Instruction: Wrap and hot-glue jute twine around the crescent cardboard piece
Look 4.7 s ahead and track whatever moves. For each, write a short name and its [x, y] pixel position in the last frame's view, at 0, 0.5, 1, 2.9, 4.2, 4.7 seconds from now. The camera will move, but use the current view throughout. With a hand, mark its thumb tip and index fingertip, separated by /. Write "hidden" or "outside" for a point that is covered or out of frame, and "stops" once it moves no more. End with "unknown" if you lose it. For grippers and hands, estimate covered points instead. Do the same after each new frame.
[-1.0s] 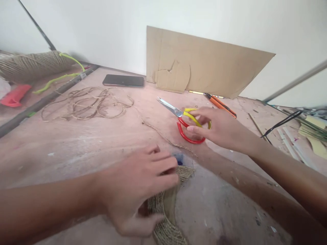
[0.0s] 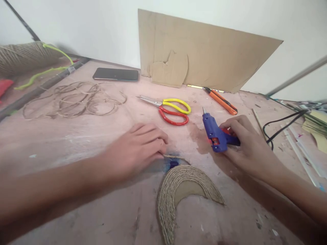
blue hot glue gun: [219, 136] [206, 135] stops
loose jute twine: [93, 102] [87, 102] [86, 109] [80, 111] stops
left hand: [163, 151]/[164, 153] [138, 123]/[136, 127] [150, 134]/[150, 137] [154, 141]/[153, 150] [150, 143]/[151, 151] [157, 148]/[149, 150]
right hand: [217, 140]/[218, 132] [182, 142]/[179, 138] [162, 132]/[179, 144] unknown

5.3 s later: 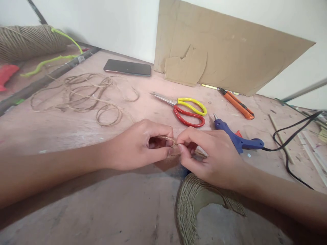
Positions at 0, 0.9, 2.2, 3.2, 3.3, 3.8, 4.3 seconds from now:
twine-wrapped cardboard crescent: [197, 189] [197, 189] [197, 189] [191, 161] stops
blue hot glue gun: [234, 140] [234, 140] [234, 140] [253, 194] [256, 203] [245, 205] [242, 203]
loose jute twine: [102, 104] [101, 104] [101, 99] [111, 101] stops
left hand: [175, 152]/[163, 155] [174, 140]/[165, 153] [157, 123]/[151, 125] [174, 178]/[191, 155] [177, 180]/[193, 156] [180, 181]/[192, 156] [179, 181]/[194, 157]
right hand: [182, 148]/[182, 153] [176, 146]/[180, 158] [243, 131]/[235, 122] unknown

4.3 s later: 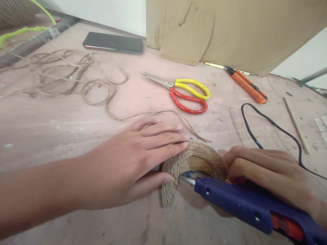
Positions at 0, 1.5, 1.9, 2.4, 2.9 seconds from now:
blue hot glue gun: [251, 208] [254, 194] [254, 205] [254, 202] [253, 191]
right hand: [228, 179]/[235, 187] [227, 190]/[242, 184] [236, 186]/[244, 188] [233, 193]/[244, 188] [227, 183]/[244, 182]

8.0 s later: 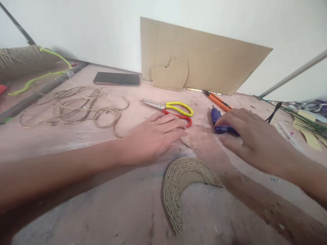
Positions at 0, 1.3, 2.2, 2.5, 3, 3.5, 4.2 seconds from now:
twine-wrapped cardboard crescent: [185, 172] [174, 183] [175, 180] [176, 178] [174, 177] [174, 180] [174, 190]
loose jute twine: [99, 110] [110, 112] [112, 113] stops
left hand: [175, 140]/[182, 137] [169, 166]/[169, 178] [170, 166]/[164, 176] [172, 169]/[165, 178] [171, 162]/[165, 170] [169, 164]/[164, 174] [167, 168]/[164, 176]
right hand: [220, 136]/[218, 130] [179, 205]/[191, 198] [193, 190]/[190, 183] [189, 188]/[187, 180] [191, 187]/[189, 184] [198, 187]/[187, 185] [193, 193]/[188, 192]

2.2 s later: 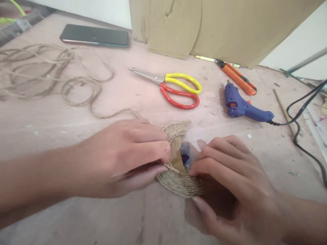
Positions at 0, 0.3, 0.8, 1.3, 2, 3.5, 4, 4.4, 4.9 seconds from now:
twine-wrapped cardboard crescent: [173, 173] [173, 171] [171, 170] [171, 174] [171, 186] [169, 197] [169, 202] [168, 202] [171, 202]
left hand: [166, 160]/[158, 172] [169, 164]/[158, 175] [168, 155]/[159, 165] [164, 157]/[157, 170] [162, 162]/[156, 174] [164, 164]/[155, 180] [165, 171]/[150, 186] [163, 173]/[150, 183] [162, 173]/[150, 188]
right hand: [193, 187]/[191, 180] [189, 185]/[188, 176] [192, 184]/[190, 181] [200, 183]/[187, 182] [194, 190]/[187, 191] [192, 205]/[180, 201] [186, 207]/[181, 198] [189, 212]/[183, 209] [198, 209]/[183, 204]

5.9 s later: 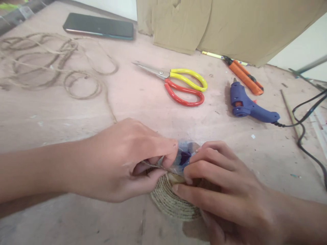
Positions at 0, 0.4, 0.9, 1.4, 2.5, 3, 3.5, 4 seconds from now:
twine-wrapped cardboard crescent: [171, 199] [171, 199] [170, 199] [169, 200] [170, 199] [170, 200] [181, 198] [181, 198]
loose jute twine: [74, 73] [72, 72] [73, 74] [69, 73] [67, 72] [67, 73] [49, 64] [39, 58]
left hand: [160, 163]/[155, 176] [167, 165]/[155, 174] [165, 162]/[155, 176] [164, 162]/[149, 176] [167, 161]/[151, 173] [167, 161]/[152, 173] [168, 164]/[157, 164] [162, 137]/[156, 140]
right hand: [197, 201]/[176, 198] [200, 202]/[177, 194] [197, 200]/[174, 196] [187, 215]/[172, 191] [193, 214]/[171, 184] [191, 213]/[167, 183] [239, 121]/[236, 107] [231, 125]/[226, 115]

